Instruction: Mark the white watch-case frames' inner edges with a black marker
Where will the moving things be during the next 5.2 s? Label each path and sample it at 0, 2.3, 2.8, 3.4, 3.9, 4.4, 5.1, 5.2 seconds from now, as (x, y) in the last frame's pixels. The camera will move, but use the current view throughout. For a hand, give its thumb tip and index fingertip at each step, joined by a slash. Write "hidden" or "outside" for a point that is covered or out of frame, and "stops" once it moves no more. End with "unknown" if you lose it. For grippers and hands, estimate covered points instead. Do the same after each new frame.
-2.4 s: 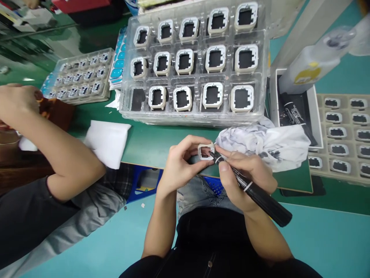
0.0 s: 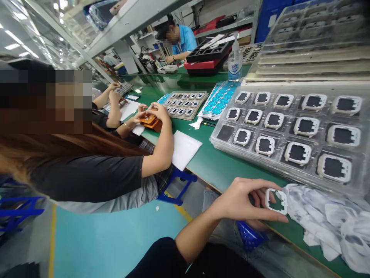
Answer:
black marker: hidden outside outside (339, 275) stops
white watch-case frame: (276, 201) (223, 135) stops
white watch-case frame: (242, 137) (268, 196) (270, 201) (273, 205) stops
left hand: (294, 239)/(282, 194) (292, 222)/(276, 184) (282, 220)/(276, 194) (284, 221)/(280, 199) (282, 219)/(280, 199) stops

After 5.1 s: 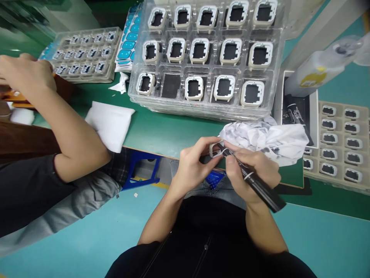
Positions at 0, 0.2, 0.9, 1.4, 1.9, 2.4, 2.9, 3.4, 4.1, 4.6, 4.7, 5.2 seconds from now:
black marker: (253, 180) (253, 179) (259, 176) (263, 174) (267, 177) (264, 175) (256, 172) (259, 176) (271, 173) (263, 182) (256, 179) (249, 178)
white watch-case frame: (217, 150) (216, 150) (215, 149) (216, 149) (215, 149) (214, 147) (215, 149) (215, 148) (164, 86) (207, 133) (214, 142) (216, 144)
left hand: (223, 156)/(221, 141) (223, 156)/(221, 142) (225, 159)/(219, 140) (231, 164)/(219, 141) (225, 159)/(218, 142) (223, 158)/(221, 139) (220, 156)/(219, 138) (223, 158)/(220, 138) (188, 109)/(163, 61) (217, 147)/(208, 120) (221, 152)/(215, 128) (220, 152)/(217, 134)
right hand: (225, 155)/(228, 161) (225, 154)/(228, 161) (231, 155)/(235, 160) (236, 154)/(242, 159) (237, 158)/(242, 163) (236, 159)/(243, 159) (228, 156)/(237, 158) (230, 162)/(239, 159) (249, 153)/(254, 156) (235, 159)/(242, 166) (230, 159)/(236, 165) (225, 156)/(228, 158)

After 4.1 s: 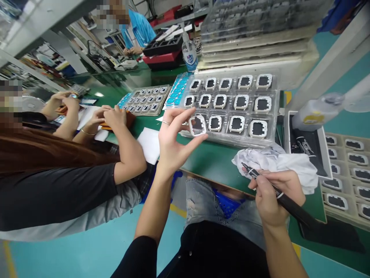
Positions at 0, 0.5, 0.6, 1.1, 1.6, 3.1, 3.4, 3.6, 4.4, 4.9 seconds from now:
black marker: (279, 195) (270, 201) (263, 197) (257, 196) (256, 195) hidden hidden (265, 197) (266, 198) (271, 200)
white watch-case frame: (197, 125) (222, 155) (227, 162) (229, 165) (230, 165) (199, 118) (198, 119) stops
white watch-case frame: (215, 123) (215, 123) (215, 123) (215, 123) (215, 123) (215, 123) (215, 123) (215, 123) (215, 123) (221, 155)
left hand: (209, 137)/(197, 112) (230, 167)/(222, 145) (233, 172)/(228, 152) (233, 173)/(230, 157) (232, 173)/(232, 158) (206, 123)/(202, 110) (203, 122)/(202, 112) (212, 124)/(209, 114) (219, 124)/(221, 120) (230, 159)/(223, 149)
right hand: (257, 174)/(263, 178) (245, 178)/(251, 185) (240, 178)/(245, 182) (236, 175)/(238, 175) (236, 174)/(238, 174) unknown

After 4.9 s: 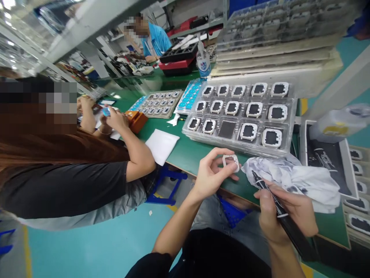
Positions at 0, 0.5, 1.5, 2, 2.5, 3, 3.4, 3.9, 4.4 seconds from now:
black marker: (283, 216) (280, 207) (266, 209) (273, 206) (273, 205) (280, 206) (278, 204) (279, 207) hidden
white watch-case frame: (231, 163) (242, 174) (242, 176) stops
left hand: (240, 168)/(232, 156) (248, 184)/(248, 167) (242, 182)/(248, 169) (244, 183)/(247, 170) (245, 184)/(247, 169) (250, 190)/(245, 168) stops
right hand: (259, 188)/(263, 193) (258, 185)/(262, 188) (248, 184)/(250, 185) (251, 183)/(253, 183) (252, 182)/(254, 183) (254, 185)/(258, 187) stops

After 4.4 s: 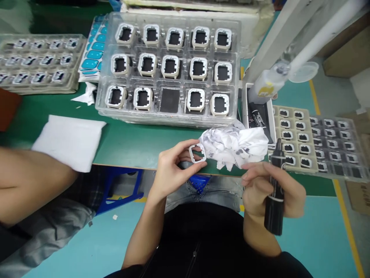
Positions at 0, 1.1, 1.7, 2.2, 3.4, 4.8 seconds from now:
black marker: hidden (286, 179) (266, 170) (274, 173) (270, 172) (241, 168)
left hand: (207, 164)/(200, 143) (207, 167)/(201, 146) (206, 167)/(201, 146) (207, 166)/(201, 145) (209, 165)/(203, 145) (211, 174)/(202, 149)

